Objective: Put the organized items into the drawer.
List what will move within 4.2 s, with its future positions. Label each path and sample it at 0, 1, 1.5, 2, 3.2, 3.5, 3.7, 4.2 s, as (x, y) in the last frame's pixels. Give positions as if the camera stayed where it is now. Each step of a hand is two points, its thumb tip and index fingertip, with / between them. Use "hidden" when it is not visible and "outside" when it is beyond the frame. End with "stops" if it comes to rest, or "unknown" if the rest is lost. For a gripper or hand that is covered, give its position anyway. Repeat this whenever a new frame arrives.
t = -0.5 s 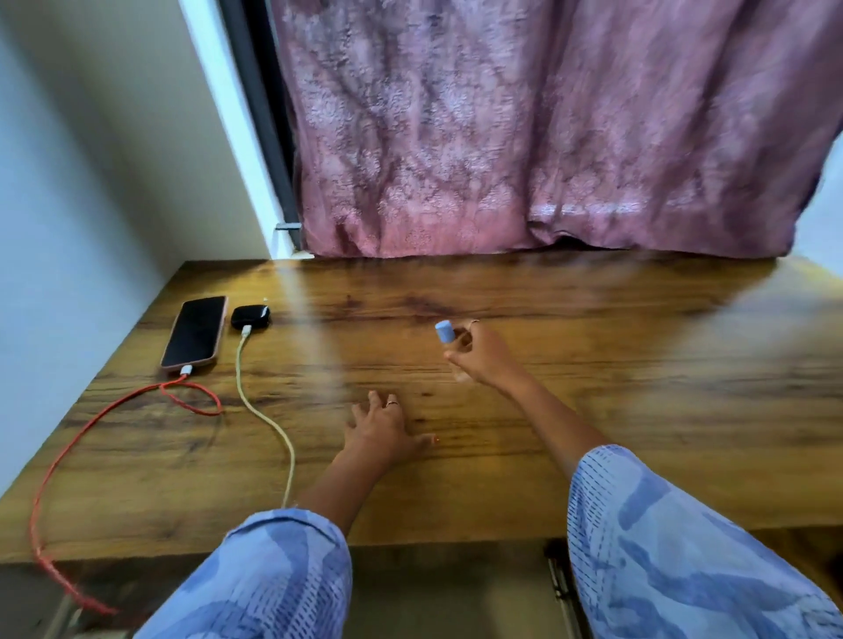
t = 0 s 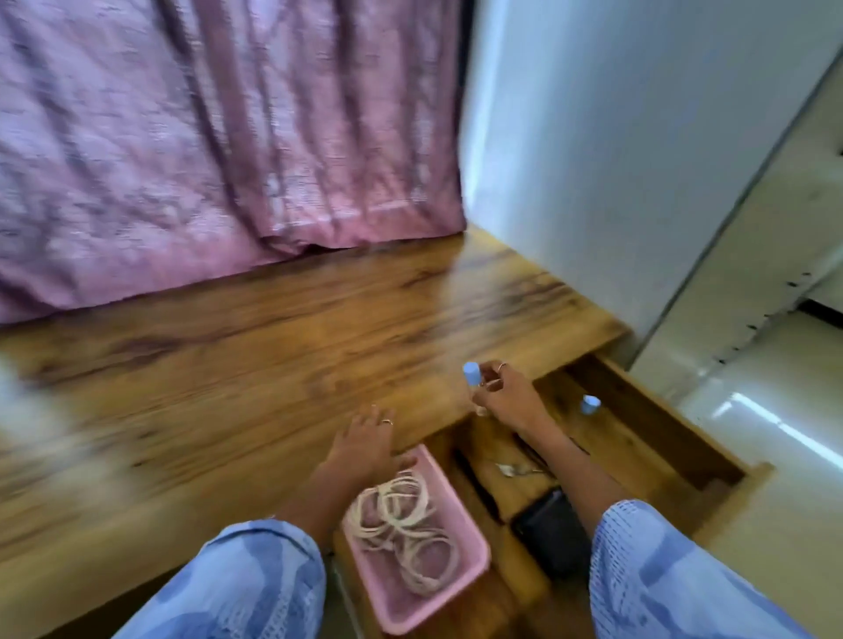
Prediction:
small clear bottle with blue cap: (476, 387) (618, 442) (620, 445) (620, 445) (620, 445) hidden hidden hidden
wooden desk drawer: (553, 507) (553, 507) (553, 507) (546, 519) (509, 470) (496, 453) (489, 456) (462, 446)
left hand: (414, 454)/(388, 407) (439, 438)/(414, 431) (456, 455)/(417, 410) (588, 624)/(531, 548) (504, 548)/(461, 495) (473, 518)/(434, 470) (464, 497)/(423, 448) (444, 453)/(429, 405)
right hand: (475, 393)/(474, 374) (621, 447)/(613, 431) (619, 480)/(614, 448) (601, 630)/(572, 572) (518, 549)/(497, 481) (487, 512)/(478, 446) (475, 489)/(468, 428) (466, 448)/(449, 407)

